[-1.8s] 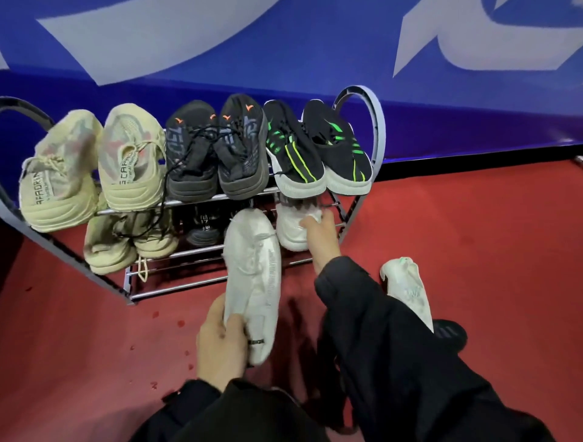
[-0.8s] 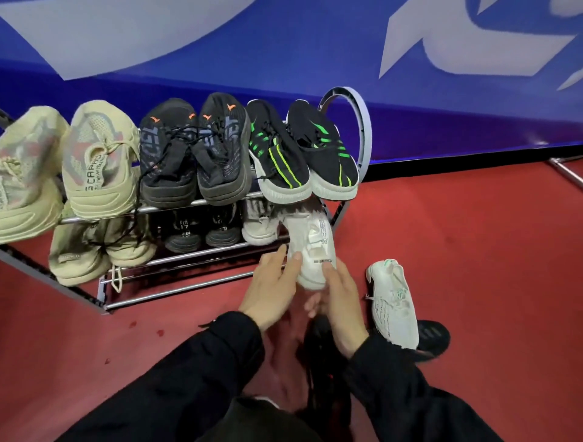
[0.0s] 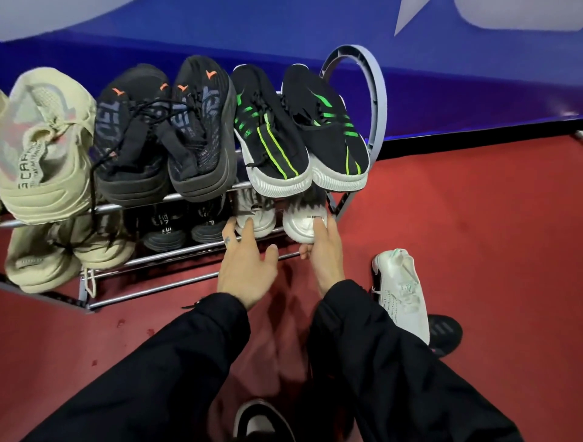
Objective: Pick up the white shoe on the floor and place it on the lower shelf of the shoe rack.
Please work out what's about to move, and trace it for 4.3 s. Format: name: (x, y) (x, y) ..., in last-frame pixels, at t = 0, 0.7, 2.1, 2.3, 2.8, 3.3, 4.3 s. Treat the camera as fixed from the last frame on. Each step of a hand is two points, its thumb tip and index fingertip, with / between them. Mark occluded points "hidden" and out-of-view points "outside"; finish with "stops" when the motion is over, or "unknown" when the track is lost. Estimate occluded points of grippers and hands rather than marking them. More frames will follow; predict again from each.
white sneaker with black lettering: (304, 217) (303, 205) (298, 203) stops
white sneaker with mint accents: (402, 293) (402, 293) (402, 293) (402, 293) (402, 293) (402, 298) (360, 366)
left hand: (274, 245)/(251, 219) (273, 252)/(252, 218) (267, 246)/(247, 211) (267, 254)/(249, 213) (296, 316)/(295, 285) (321, 341)/(320, 310) (355, 389)/(363, 388)
right hand: (317, 220)/(311, 210) (317, 199)/(314, 189) (300, 208)/(299, 211) (300, 210)/(307, 206) (376, 318)/(379, 304) (436, 334)/(436, 330) outside

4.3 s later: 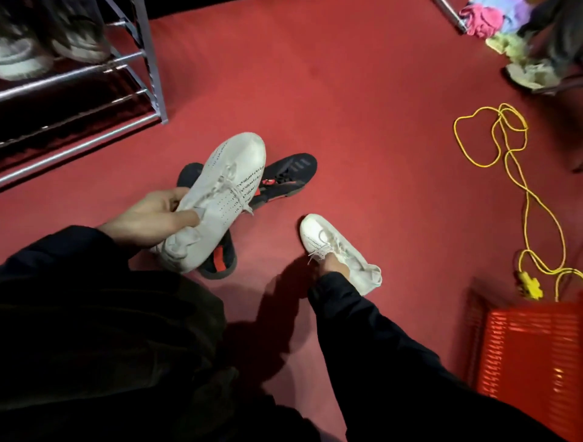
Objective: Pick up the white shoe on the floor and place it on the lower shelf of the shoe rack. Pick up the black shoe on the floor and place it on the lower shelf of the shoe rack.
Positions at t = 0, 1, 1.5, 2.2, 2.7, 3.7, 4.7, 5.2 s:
white sneaker with mint accents: (215, 200) (56, 204) outside outside outside outside stops
white sneaker with mint accents: (340, 253) (217, 201) outside outside outside outside stops
black sneaker with red stripe: (210, 239) (210, 239) (210, 239) (210, 239) (210, 239) (210, 239) (183, 217) (150, 206)
left hand: (202, 213)/(209, 209) (34, 246)/(38, 257) outside outside outside outside (173, 229)/(166, 223) (149, 232)/(150, 220)
right hand: (327, 254)/(318, 260) (239, 237)/(247, 227) (25, 189)/(34, 199) (4, 188)/(9, 196) outside outside (196, 238)/(202, 237) (248, 185)/(252, 208)

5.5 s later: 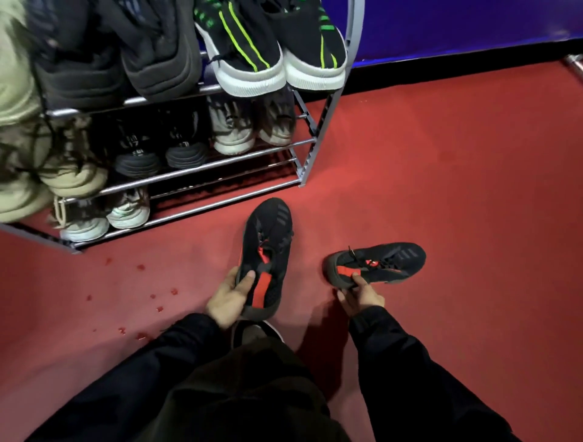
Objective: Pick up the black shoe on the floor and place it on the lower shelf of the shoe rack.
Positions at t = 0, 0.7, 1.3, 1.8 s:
black sneaker with red stripe: (266, 258) (185, 207) stops
black sneaker with red stripe: (375, 264) (266, 237) (241, 209) (223, 193)
left hand: (253, 272)/(256, 269) (177, 210)/(176, 198) (189, 207)/(176, 199) (196, 221)/(184, 204)
right hand: (348, 274)/(351, 281) (271, 267)/(268, 258) (247, 225)/(255, 204) (229, 179)/(230, 179)

